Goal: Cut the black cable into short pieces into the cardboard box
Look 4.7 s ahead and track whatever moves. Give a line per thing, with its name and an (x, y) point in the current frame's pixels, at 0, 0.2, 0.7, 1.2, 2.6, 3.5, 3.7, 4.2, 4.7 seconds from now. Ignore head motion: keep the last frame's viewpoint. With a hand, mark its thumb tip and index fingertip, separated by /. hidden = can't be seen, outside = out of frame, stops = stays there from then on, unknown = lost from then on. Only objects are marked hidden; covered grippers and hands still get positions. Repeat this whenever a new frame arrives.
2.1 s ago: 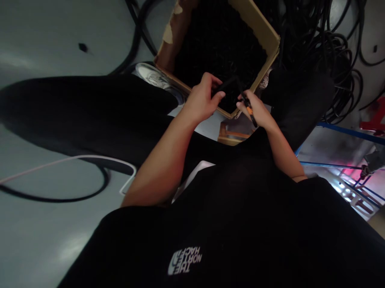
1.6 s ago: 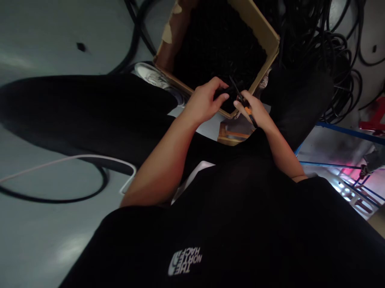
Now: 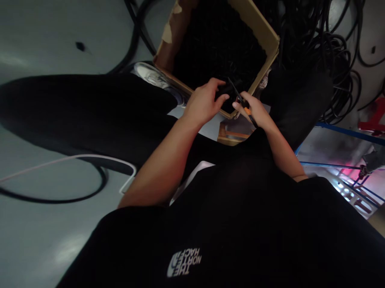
left hand: (227, 97)/(227, 86) (227, 98)/(225, 87) (224, 92)/(225, 87) (228, 91)/(223, 81) (222, 88)/(220, 91) (232, 94)/(218, 90) (232, 98)/(221, 92) (233, 93)/(226, 91) (227, 91)/(222, 96)

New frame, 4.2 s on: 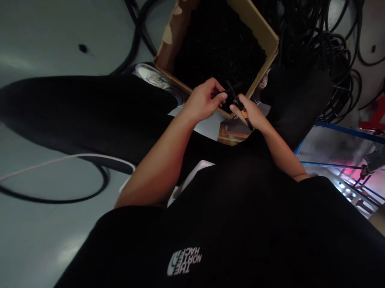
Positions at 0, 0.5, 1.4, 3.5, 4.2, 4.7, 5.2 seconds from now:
black scissors with orange tag: (237, 101) (236, 100) (236, 98) hidden outside (351, 17) hidden
left hand: (232, 93)/(225, 91) (226, 90)/(222, 96) (220, 114)/(219, 108) (237, 107)/(238, 112) (246, 87)/(245, 91) (256, 83)/(259, 86) (257, 86)/(260, 89)

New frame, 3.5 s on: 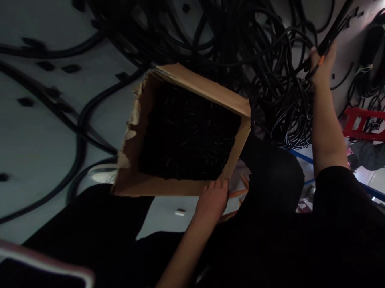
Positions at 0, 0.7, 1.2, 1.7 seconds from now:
black scissors with orange tag: hidden (338, 71) (313, 78) hidden
long black cable: hidden (348, 57) (308, 63) hidden
left hand: (224, 189)/(226, 185) (229, 162)/(228, 160) (238, 153)/(242, 150) (240, 155)/(243, 156)

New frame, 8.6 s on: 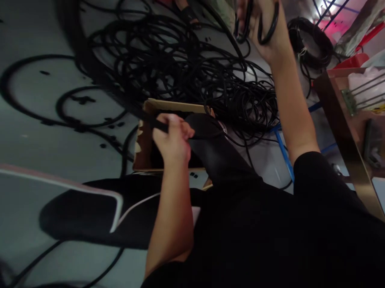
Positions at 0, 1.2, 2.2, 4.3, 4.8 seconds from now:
black scissors with orange tag: hidden (179, 109) (156, 99) stops
long black cable: (150, 120) hidden (139, 108) (144, 108) (144, 108)

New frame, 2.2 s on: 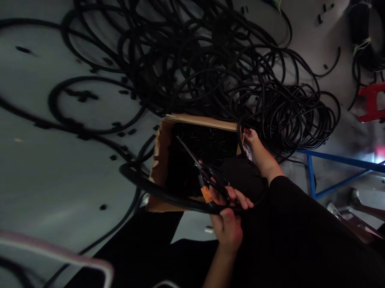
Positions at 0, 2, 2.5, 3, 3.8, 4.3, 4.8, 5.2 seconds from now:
black scissors with orange tag: (203, 170) (203, 170) (203, 172) (198, 178) (276, 209) (274, 215) (300, 214) (295, 223)
long black cable: (183, 203) (193, 204) (194, 207) (180, 219) (255, 257) outside outside outside
left hand: (220, 209)/(222, 187) (222, 214)/(219, 185) (223, 217)/(220, 187) (216, 218)/(218, 194) (275, 252)/(265, 200) (263, 259)/(250, 216) outside outside/(204, 247)
right hand: (246, 120)/(245, 121) (286, 112)/(287, 108) unknown

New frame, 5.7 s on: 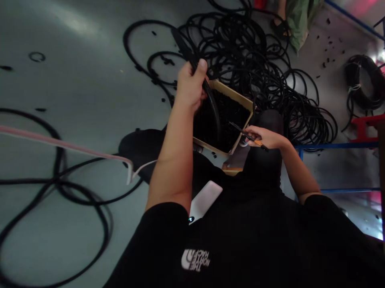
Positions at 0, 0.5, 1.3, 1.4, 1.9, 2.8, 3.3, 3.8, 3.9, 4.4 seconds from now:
black scissors with orange tag: (248, 134) (227, 122) (217, 109) (218, 108) (227, 114) (224, 125) (225, 125) (228, 124) (230, 122) (226, 122)
long black cable: (199, 70) (188, 69) (191, 79) (191, 79) (203, 89) (211, 101) (211, 101) (206, 101) stops
left hand: (203, 60)/(207, 74) (194, 67)/(195, 71) (157, 90)/(166, 101) (175, 87)/(185, 99) (209, 100)/(209, 104) (216, 116)/(218, 114) (216, 117)/(218, 113) (213, 112)/(212, 109) (214, 112)/(211, 110) (216, 112)/(212, 110)
right hand: (246, 144)/(242, 136) (227, 127)/(224, 123) (217, 116)/(212, 110) (219, 116)/(214, 110) (228, 119)/(224, 115) (229, 129)/(223, 124) (226, 131)/(223, 125) (230, 130)/(226, 125) (230, 129)/(227, 124) (226, 129)/(224, 125)

